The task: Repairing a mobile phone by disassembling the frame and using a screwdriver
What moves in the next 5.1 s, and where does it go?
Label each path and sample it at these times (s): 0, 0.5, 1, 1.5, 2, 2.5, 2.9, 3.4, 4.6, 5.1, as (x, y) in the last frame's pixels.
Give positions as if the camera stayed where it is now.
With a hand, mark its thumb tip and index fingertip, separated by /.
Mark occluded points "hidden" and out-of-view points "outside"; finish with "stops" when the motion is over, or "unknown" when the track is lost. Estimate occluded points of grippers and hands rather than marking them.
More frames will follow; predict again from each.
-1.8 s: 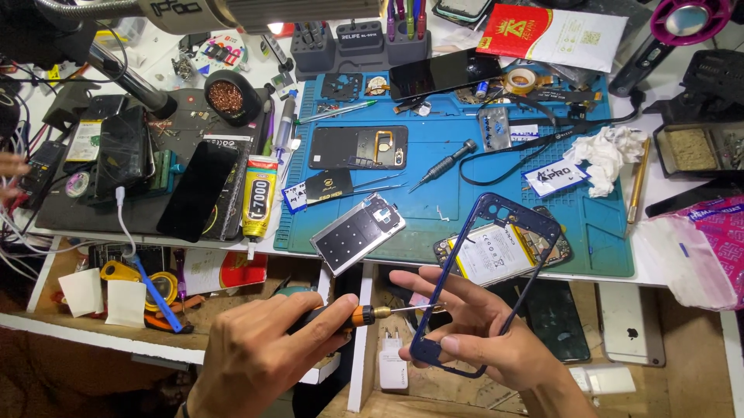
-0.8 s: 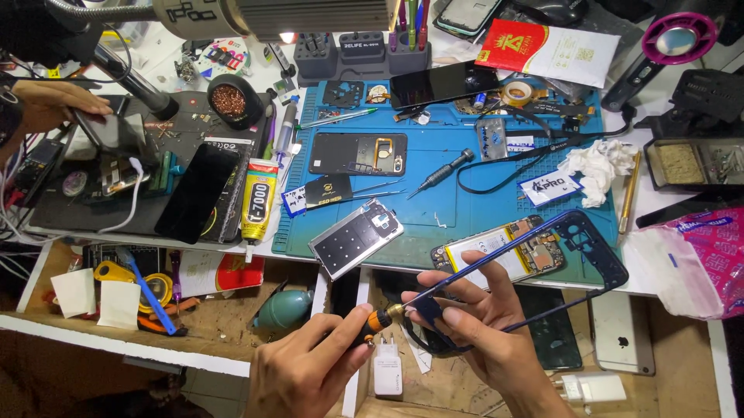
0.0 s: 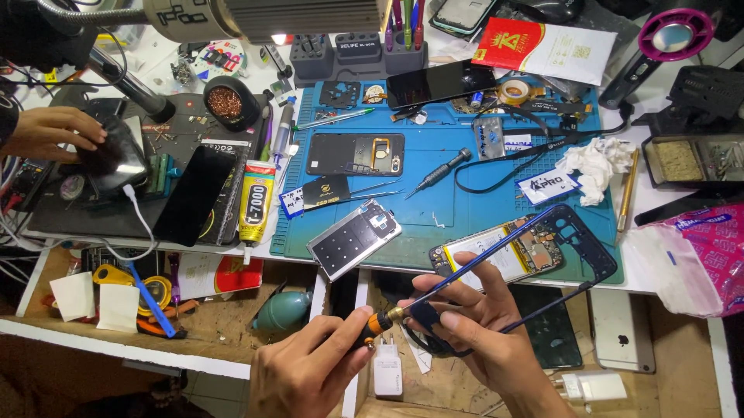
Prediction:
dark blue phone frame: (514, 279) (511, 279) (511, 279) (510, 278) (496, 277) (479, 287) (473, 291) (474, 291) (511, 283) (512, 274)
orange and black rotary screwdriver tool: (369, 327) (372, 327) (371, 324) (371, 324) (359, 330) (349, 319) (349, 316) (350, 312) (386, 278) (371, 308)
left hand: (367, 346)/(367, 307) (368, 345)/(369, 308) (367, 343)/(366, 305) (369, 344)/(368, 306) (361, 341)/(361, 308) (344, 326)/(349, 302) (344, 323)/(349, 301) (346, 317)/(349, 297) (423, 298)/(409, 287) (371, 325)/(374, 279)
right hand: (445, 319)/(457, 260) (444, 322)/(450, 261) (444, 320)/(451, 262) (443, 320)/(448, 262) (449, 323)/(443, 258) (443, 343)/(425, 276) (441, 347)/(418, 283) (442, 348)/(418, 287) (497, 317)/(464, 234) (491, 274)/(486, 227)

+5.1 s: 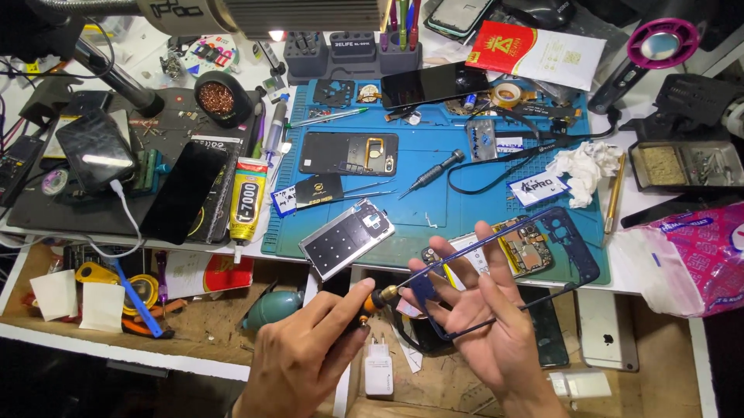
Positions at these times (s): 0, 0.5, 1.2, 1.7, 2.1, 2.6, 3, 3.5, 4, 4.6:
right hand: (483, 275)/(478, 228) (475, 278)/(463, 232) (471, 280)/(463, 232) (471, 282)/(460, 234) (474, 281)/(463, 234) (470, 282)/(460, 236) (473, 282)/(464, 235) (474, 280)/(461, 235) (473, 283)/(460, 238) (472, 285)/(459, 241)

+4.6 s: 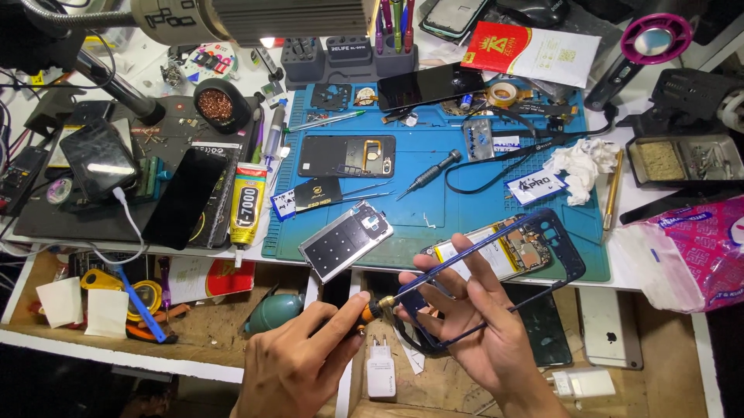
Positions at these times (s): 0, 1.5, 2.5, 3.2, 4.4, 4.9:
dark blue phone frame: (493, 278) (461, 296) (463, 295) (465, 293) (476, 276) (467, 268)
orange and black rotary screwdriver tool: (360, 317) (335, 334) (336, 335) (328, 330) (369, 317) (346, 331)
left hand: (359, 330)/(364, 294) (331, 339)/(342, 312) (332, 338)/(342, 312) (323, 341)/(332, 310) (413, 325)/(396, 323) (343, 348)/(352, 308)
right hand: (469, 283)/(455, 240) (471, 288)/(418, 252) (474, 284)/(420, 253) (476, 284)/(422, 250) (446, 328)/(424, 263) (473, 307)/(424, 256)

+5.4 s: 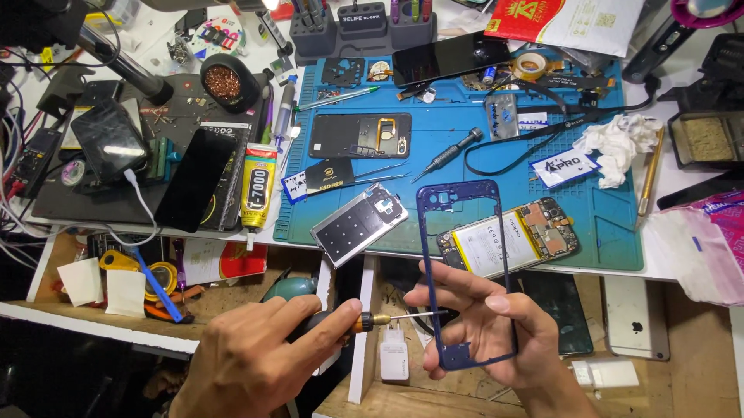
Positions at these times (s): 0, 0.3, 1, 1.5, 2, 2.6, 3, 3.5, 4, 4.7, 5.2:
dark blue phone frame: (467, 275) (466, 276) (535, 248) (536, 245) (532, 247) (521, 242) (504, 244) (493, 250) (487, 254) (481, 258) (465, 271)
orange and black rotary screwdriver tool: (351, 323) (351, 313) (381, 334) (382, 329) (382, 325) (372, 315) (351, 318) (351, 314) (354, 315) (349, 310) (342, 306)
left hand: (340, 331)/(355, 302) (342, 318)/(357, 295) (376, 354)/(376, 309) (380, 348)/(381, 304) (386, 344)/(384, 300) (370, 336)/(369, 291) (347, 322)/(353, 298) (344, 318)/(356, 295) (348, 320)/(358, 298) (345, 318)/(354, 292) (337, 312)/(347, 287)
right hand: (490, 305)/(426, 270) (490, 309)/(424, 270) (464, 300)/(488, 229) (465, 297)/(486, 227) (461, 295)/(479, 227) (460, 292)/(469, 225) (452, 300)/(453, 232) (447, 310)/(441, 242) (444, 313)/(436, 246) (440, 319)/(428, 252) (436, 337)/(415, 271)

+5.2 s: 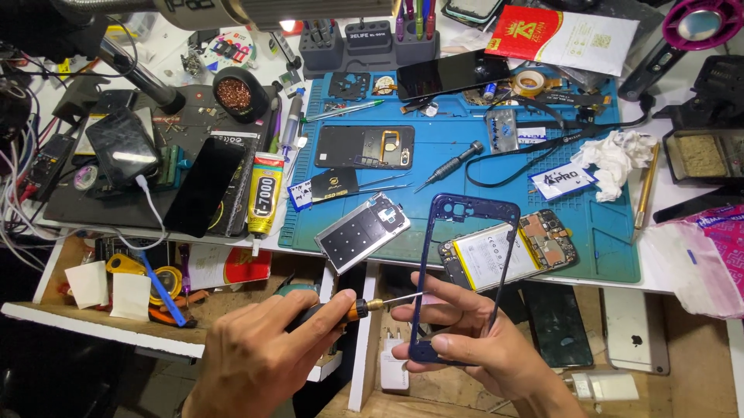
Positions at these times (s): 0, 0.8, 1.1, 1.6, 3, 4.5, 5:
dark blue phone frame: (465, 280) (459, 285) (460, 283) (455, 291) (453, 305) (522, 271) (561, 263)
orange and black rotary screwdriver tool: (345, 311) (340, 289) (338, 282) (331, 269) (322, 248) (406, 263) (409, 242)
left hand: (339, 317)/(350, 293) (336, 298)/(342, 272) (333, 292)/(341, 265) (320, 273)/(334, 249) (319, 264)/(325, 231) (445, 296)/(421, 276) (408, 264)/(421, 223)
right hand: (436, 343)/(416, 279) (436, 349)/(411, 288) (436, 346)/(414, 284) (434, 353)/(409, 292) (439, 368)/(403, 311) (529, 308)/(479, 234) (590, 270)/(533, 204)

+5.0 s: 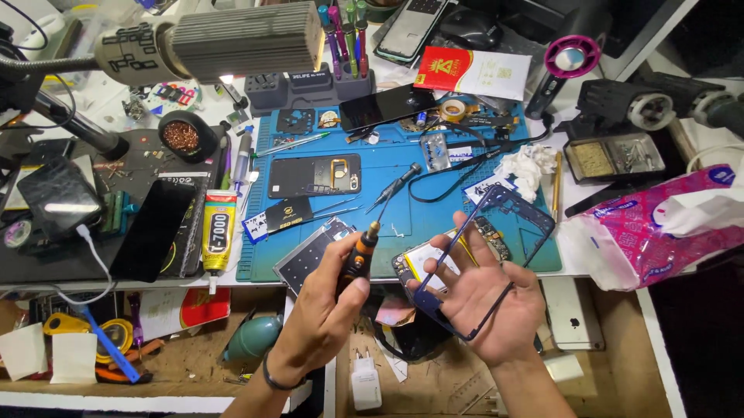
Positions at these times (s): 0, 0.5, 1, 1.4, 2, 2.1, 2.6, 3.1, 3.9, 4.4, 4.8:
dark blue phone frame: (485, 262) (493, 248) (475, 249) (476, 257) (456, 263) (450, 266) (445, 267) (441, 266) (438, 267) stops
orange and black rotary screwdriver tool: (358, 261) (349, 248) (353, 225) (372, 248) (351, 254) (348, 254) (341, 252) (341, 253) (341, 256) (339, 252) (338, 250)
left hand: (358, 281)/(367, 242) (361, 255)/(343, 228) (365, 236)/(350, 202) (375, 257)/(382, 235) (349, 259)/(360, 243) (347, 260)/(355, 243) (338, 256)/(349, 242) (341, 256)/(350, 243) (344, 260)/(350, 245) (341, 256)/(347, 241) (337, 252)/(345, 239)
right hand: (506, 265)/(457, 215) (569, 236)/(460, 199) (540, 226)/(449, 203) (529, 240)/(449, 213) (506, 238)/(422, 226) (501, 241)/(414, 230) (496, 242)/(410, 237) (492, 242)/(405, 236) (488, 242)/(403, 234) (486, 244)/(394, 241) (483, 246)/(393, 244)

